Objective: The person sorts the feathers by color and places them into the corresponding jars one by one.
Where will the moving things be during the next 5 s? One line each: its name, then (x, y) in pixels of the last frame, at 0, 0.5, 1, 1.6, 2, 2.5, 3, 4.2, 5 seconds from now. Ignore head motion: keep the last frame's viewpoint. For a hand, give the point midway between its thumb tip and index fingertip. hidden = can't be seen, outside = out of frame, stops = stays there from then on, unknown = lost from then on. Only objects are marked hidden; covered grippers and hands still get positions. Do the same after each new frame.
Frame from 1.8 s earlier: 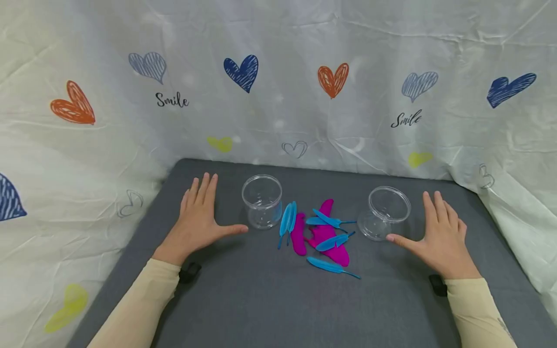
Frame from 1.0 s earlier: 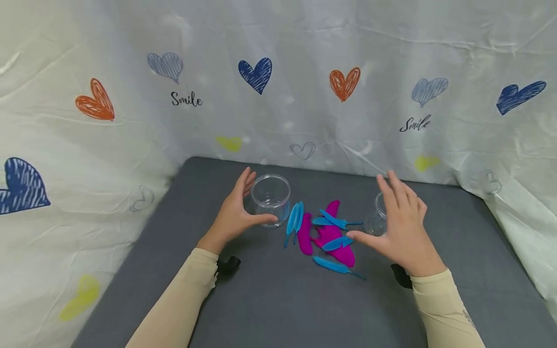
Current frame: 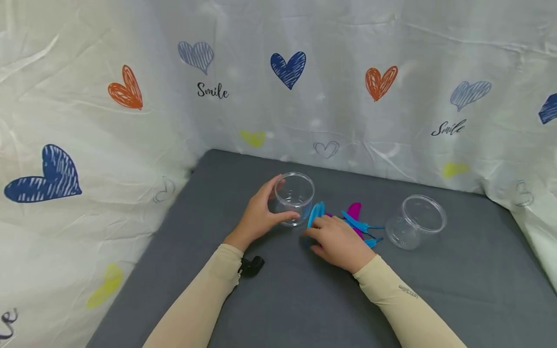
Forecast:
blue feather: (313, 216) (314, 213) (315, 213) (315, 218) (319, 225) (334, 212) (318, 197) (296, 201) (287, 203)
right hand: (291, 239) (288, 241) (285, 243) (283, 244) (289, 228) (308, 206) (310, 184) (274, 186) (280, 191)

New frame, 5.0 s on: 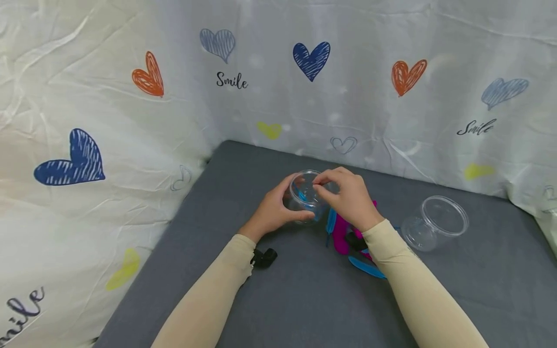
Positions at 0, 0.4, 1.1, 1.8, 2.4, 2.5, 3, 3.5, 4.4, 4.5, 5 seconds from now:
blue feather: (332, 220) (332, 220) (332, 220) (335, 211) (337, 212) (338, 212) (341, 212) (356, 221) (337, 186) (332, 182) (318, 188)
right hand: (297, 186) (315, 196) (310, 235) (308, 240) (306, 240) (305, 241) (303, 240) (321, 217) (328, 175) (326, 170) (309, 174)

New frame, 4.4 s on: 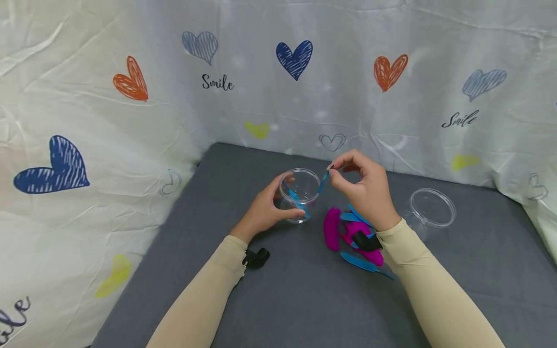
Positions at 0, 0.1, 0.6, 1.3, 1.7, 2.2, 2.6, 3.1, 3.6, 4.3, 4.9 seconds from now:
blue feather: (323, 183) (318, 179) (306, 186) (301, 192) stops
right hand: (313, 172) (311, 167) (296, 172) (286, 180) (287, 179) (288, 179) (300, 182) (337, 205) (365, 248) (373, 272) (374, 267)

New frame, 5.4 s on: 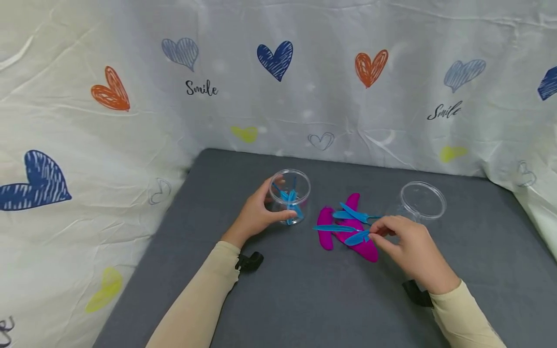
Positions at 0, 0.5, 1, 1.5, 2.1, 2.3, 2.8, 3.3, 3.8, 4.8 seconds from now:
blue feather: (336, 228) (312, 194) (303, 189) (291, 194) stops
right hand: (352, 235) (322, 202) (309, 191) (290, 190) (279, 190) (281, 189) (309, 193) (346, 220) (361, 227) (360, 232)

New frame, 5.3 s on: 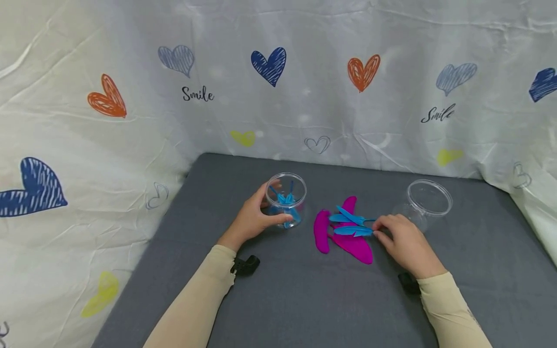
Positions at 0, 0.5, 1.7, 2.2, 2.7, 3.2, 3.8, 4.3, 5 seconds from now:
blue feather: (352, 231) (350, 231) (341, 218) (311, 189) (295, 183) (285, 184) (284, 197) stops
right hand: (354, 230) (354, 229) (349, 219) (318, 190) (297, 179) (280, 179) (272, 187) (294, 189) (348, 218)

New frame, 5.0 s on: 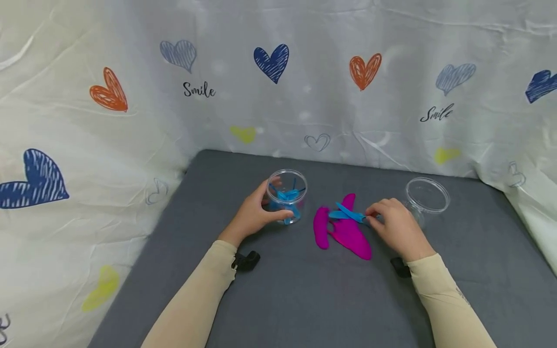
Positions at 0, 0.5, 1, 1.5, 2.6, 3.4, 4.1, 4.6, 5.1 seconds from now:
blue feather: (349, 213) (350, 212) (349, 212) (348, 213) (347, 207) (306, 178) (285, 192) (281, 196) (286, 196)
right hand: (348, 215) (346, 220) (347, 223) (347, 224) (346, 220) (314, 187) (287, 185) (273, 188) (285, 184)

